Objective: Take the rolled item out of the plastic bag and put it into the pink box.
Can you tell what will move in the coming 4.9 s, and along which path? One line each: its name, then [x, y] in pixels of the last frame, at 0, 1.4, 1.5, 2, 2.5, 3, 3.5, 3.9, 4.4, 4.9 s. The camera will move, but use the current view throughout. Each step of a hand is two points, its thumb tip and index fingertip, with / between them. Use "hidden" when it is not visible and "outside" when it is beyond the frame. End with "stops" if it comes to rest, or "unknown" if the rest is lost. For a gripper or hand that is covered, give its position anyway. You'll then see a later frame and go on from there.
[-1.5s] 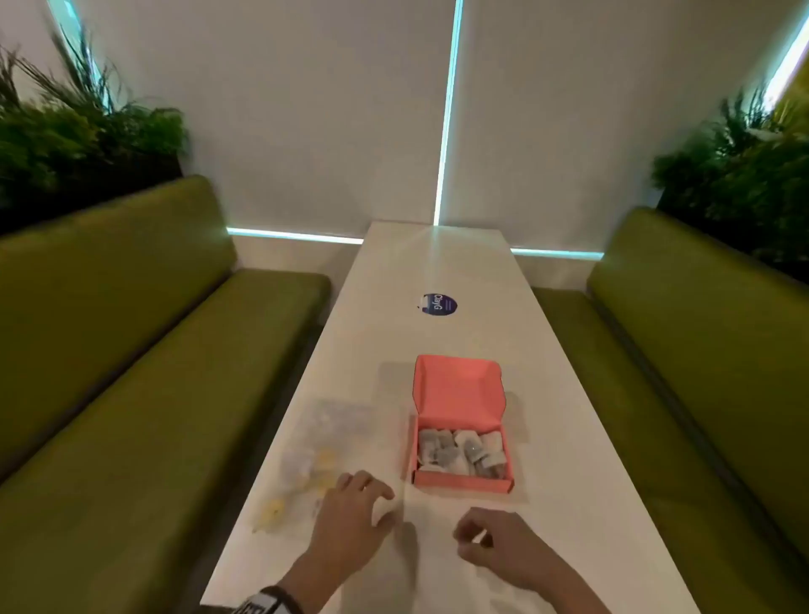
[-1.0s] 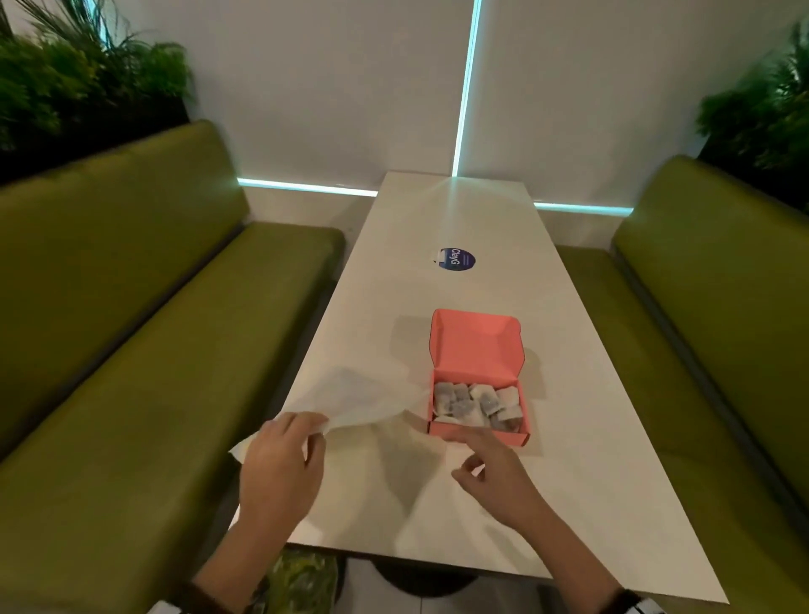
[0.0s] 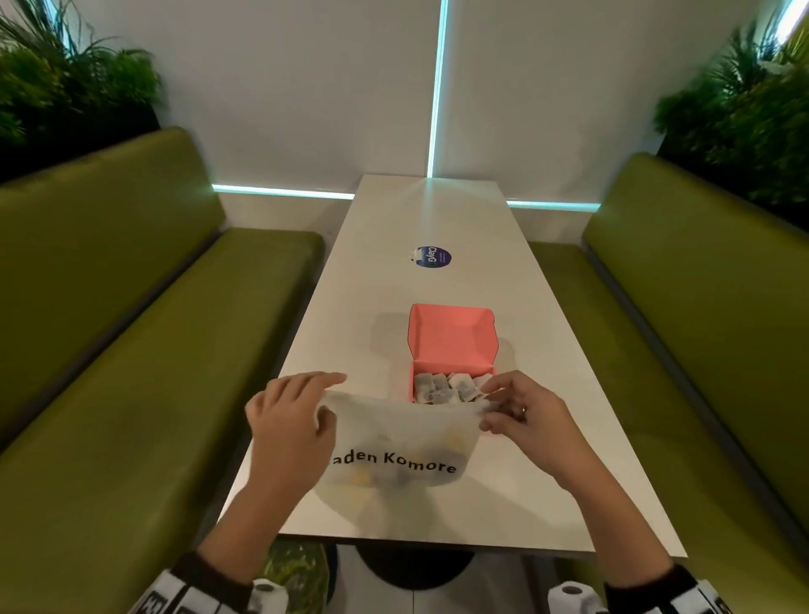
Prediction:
translucent plastic bag: [398, 443] [410, 426] [414, 428] [416, 449] [423, 469] [387, 441] [350, 363] [362, 360] stops
bunch of tea bags with yellow tags: hidden hidden hidden hidden hidden [452, 405] [500, 370] [495, 383] [394, 363] [366, 391]
left hand: [322, 410]/[344, 384] [348, 393]/[356, 377] [377, 408]/[384, 399] [392, 473]/[414, 384] [423, 495]/[435, 401] [374, 443]/[382, 367] [333, 372]/[323, 324] [371, 420]/[373, 410] [358, 320]/[438, 343] [377, 365]/[379, 369]
right hand: [484, 420]/[481, 397] [510, 401]/[508, 403] [509, 404]/[506, 406] [434, 435]/[413, 429] [432, 461]/[428, 455] [464, 382]/[465, 381] [517, 338]/[521, 336] [508, 352]/[511, 349] [407, 328]/[408, 327] [419, 371]/[413, 368]

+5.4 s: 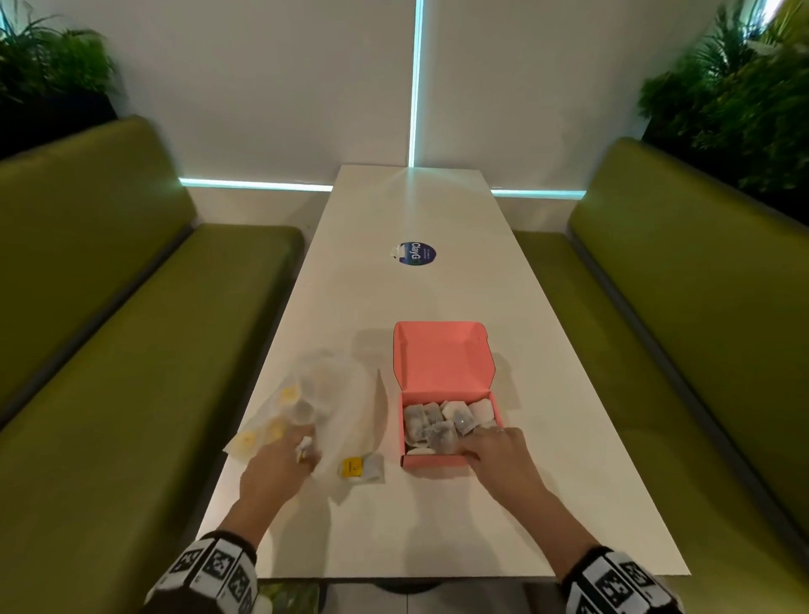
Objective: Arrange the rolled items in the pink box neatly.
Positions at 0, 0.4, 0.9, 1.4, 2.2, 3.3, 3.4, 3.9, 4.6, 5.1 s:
pink cardboard box: [445, 394] [465, 428] [466, 428] [465, 427] [460, 438] stops
bunch of tea bags with yellow tags: [305, 447] [322, 432] [367, 468] [391, 447] [400, 472] [393, 485] stops
white tea bag: hidden hidden hidden hidden hidden [434, 453] [420, 457] [417, 454] [414, 460] [412, 460]
left hand: [314, 452]/[313, 428] [330, 433]/[328, 425] [386, 467]/[375, 455] [409, 459]/[401, 444] [416, 475]/[402, 475] [413, 488]/[401, 438] [416, 486]/[393, 434] [411, 488]/[392, 441] [411, 490]/[388, 438] [416, 488]/[386, 436]
right hand: [480, 497]/[462, 486] [496, 535]/[485, 529] [492, 456]/[481, 446] [427, 461]/[420, 455] [458, 480]/[446, 462] [445, 447]/[438, 444] [431, 446]/[423, 445] [427, 433]/[428, 436] [425, 442]/[422, 429] [426, 435]/[415, 434]

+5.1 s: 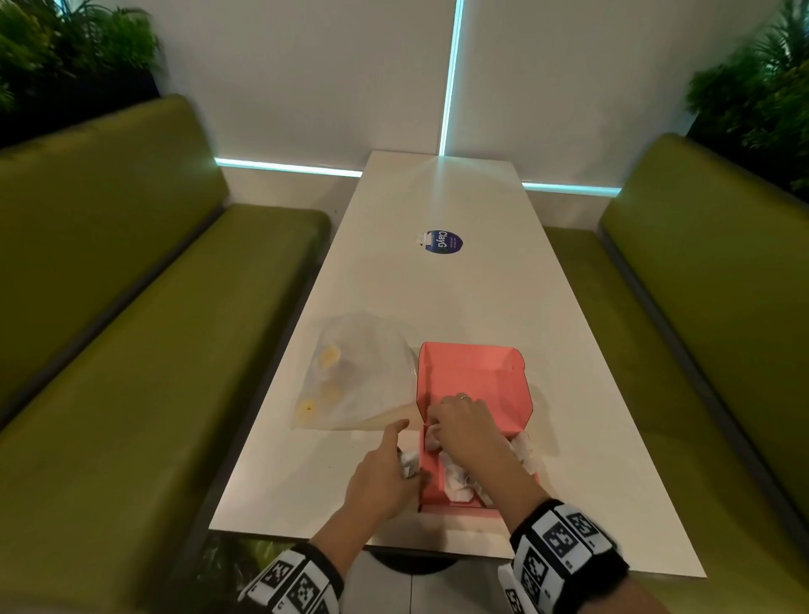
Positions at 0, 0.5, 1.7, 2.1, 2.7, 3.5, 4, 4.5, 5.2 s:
bunch of tea bags with yellow tags: [410, 463] [409, 462] [446, 459] [443, 451] [411, 431] [426, 446] [403, 453] [404, 457] [397, 445]
white tea bag: hidden hidden hidden hidden [504, 405] [466, 444] [440, 435] stops
left hand: [432, 467]/[406, 415] [430, 468]/[406, 417] [460, 462]/[471, 417] [467, 457]/[453, 459] [442, 421]/[434, 427] [461, 450]/[454, 455] [433, 465]/[411, 414] [428, 467]/[408, 416] [424, 446]/[409, 455]
right hand: [445, 418]/[434, 416] [453, 415]/[448, 401] [486, 440]/[476, 437] [506, 458]/[500, 447] [502, 416]/[500, 423] [467, 436]/[463, 424] [451, 429]/[445, 436] [451, 423]/[451, 405] [502, 427]/[506, 424]

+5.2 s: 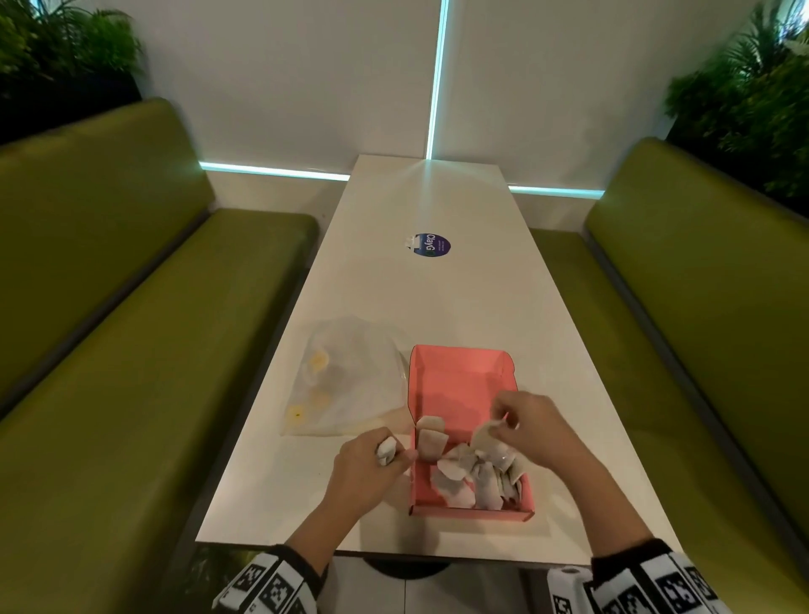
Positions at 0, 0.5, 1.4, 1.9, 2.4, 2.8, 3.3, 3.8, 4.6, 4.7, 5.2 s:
bunch of tea bags with yellow tags: [387, 449] [402, 435] [418, 432] [404, 425] [402, 422] [413, 435] [403, 443] [397, 474] [423, 469] stops
white tea bag: [490, 437] [509, 407] [458, 446] [439, 433] [444, 432] [451, 459] [450, 461] [432, 455] [431, 445] stops
left hand: [415, 449]/[399, 460] [428, 440]/[434, 428] [453, 431]/[451, 437] [430, 415]/[430, 425] [433, 407]/[434, 419] [444, 433]/[441, 443] [436, 442]/[433, 444] [423, 485]/[400, 470] [419, 470]/[417, 460] [418, 471]/[416, 461] [426, 473]/[417, 462]
right hand: [491, 428]/[495, 426] [504, 417]/[515, 414] [465, 447]/[458, 430] [464, 436]/[460, 438] [432, 489]/[428, 505] [463, 435]/[458, 448] [453, 447]/[453, 445] [439, 442]/[433, 441] [444, 477]/[454, 469] [447, 487]/[455, 479] [461, 459]/[474, 465]

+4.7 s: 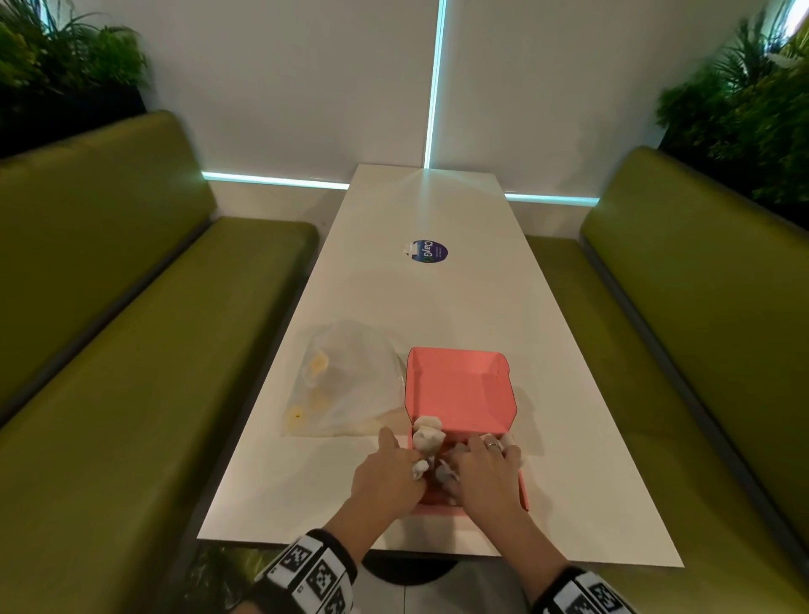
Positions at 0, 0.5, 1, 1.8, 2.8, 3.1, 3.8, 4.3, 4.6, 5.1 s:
bunch of tea bags with yellow tags: [420, 468] [419, 472] [415, 457] [422, 436] [422, 415] [421, 410] [433, 439] [420, 435] [379, 449] [395, 483]
white tea bag: hidden [480, 446] [493, 449] [516, 423] [462, 418] [462, 412] [467, 465] [458, 459] [448, 467] [424, 461]
left hand: [415, 470]/[413, 461] [422, 472]/[414, 461] [429, 455]/[423, 450] [445, 434]/[448, 423] [450, 405]/[445, 423] [452, 399]/[447, 416] [462, 444]/[440, 453] [451, 438]/[451, 441] [391, 449]/[382, 451] [423, 486]/[388, 489]
right hand: [443, 486]/[452, 479] [457, 458]/[470, 464] [503, 433]/[495, 425] [525, 400]/[526, 404] [530, 455]/[520, 421] [461, 441]/[445, 422] [472, 423]/[464, 439] [464, 433]/[465, 432] [458, 455]/[448, 454] [427, 450]/[419, 451]

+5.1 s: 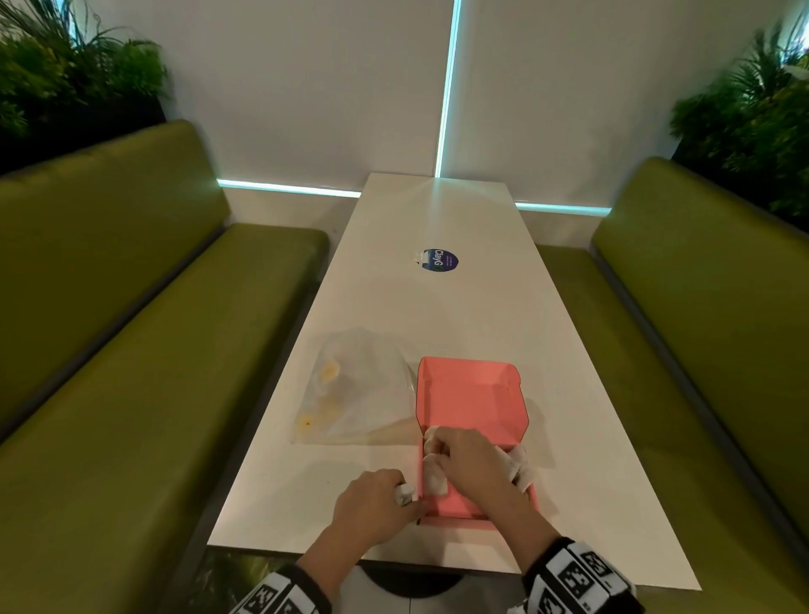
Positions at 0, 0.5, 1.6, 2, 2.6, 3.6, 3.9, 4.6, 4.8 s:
bunch of tea bags with yellow tags: [404, 494] [407, 493] [406, 495] [407, 440] [429, 438] [404, 422] [415, 432] [424, 453] [398, 450]
white tea bag: hidden [465, 457] [465, 461] [481, 425] [471, 448] [440, 423] [455, 446] [456, 477] [462, 471]
left hand: [433, 498]/[398, 500] [426, 495]/[407, 491] [428, 499]/[404, 496] [441, 442]/[430, 445] [460, 441]/[459, 433] [431, 410]/[425, 428] [448, 427]/[436, 447] [456, 457]/[439, 466] [423, 454]/[417, 453]
right hand: [437, 461]/[429, 462] [439, 493]/[435, 496] [469, 445]/[473, 455] [487, 430]/[495, 432] [473, 427]/[476, 426] [446, 486]/[441, 508] [443, 481]/[437, 496] [459, 456]/[463, 449] [471, 464]/[468, 464]

